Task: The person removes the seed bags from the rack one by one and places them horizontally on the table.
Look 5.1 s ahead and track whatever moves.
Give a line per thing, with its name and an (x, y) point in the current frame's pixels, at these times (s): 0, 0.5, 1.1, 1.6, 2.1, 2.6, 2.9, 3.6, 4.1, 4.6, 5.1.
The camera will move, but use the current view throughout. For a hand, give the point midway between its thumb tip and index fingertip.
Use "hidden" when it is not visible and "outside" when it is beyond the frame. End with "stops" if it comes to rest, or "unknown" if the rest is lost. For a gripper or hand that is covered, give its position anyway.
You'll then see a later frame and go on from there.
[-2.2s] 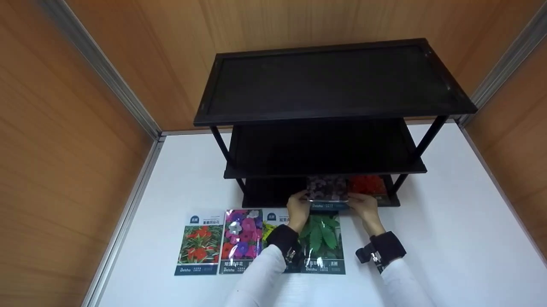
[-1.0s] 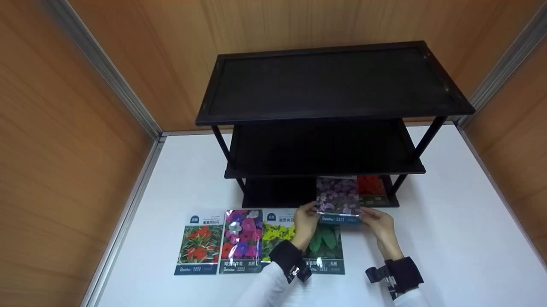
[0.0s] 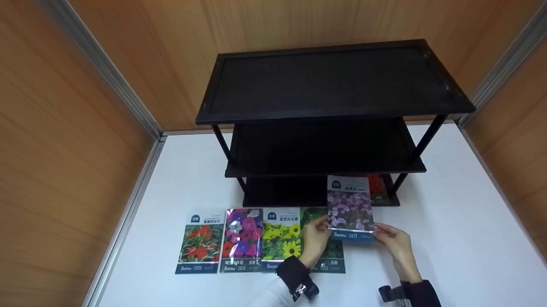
purple flower seed packet: (350, 210) (355, 220) (361, 229) (364, 236) stops
left hand: (325, 224) (330, 236) (336, 246) (339, 252) (340, 256) (340, 254) (339, 254) (340, 257) (341, 259) (342, 254) (343, 240)
right hand: (372, 229) (378, 242) (384, 252) (386, 259) (387, 261) (387, 259) (388, 259) (387, 259) (386, 260) (391, 257) (392, 244)

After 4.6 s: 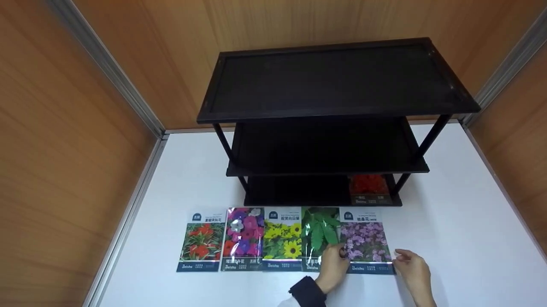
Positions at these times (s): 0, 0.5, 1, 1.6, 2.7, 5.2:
left hand: (343, 254) (345, 240) (345, 228) (346, 215) (348, 196) unknown
right hand: (393, 257) (394, 244) (392, 231) (391, 212) (386, 195) unknown

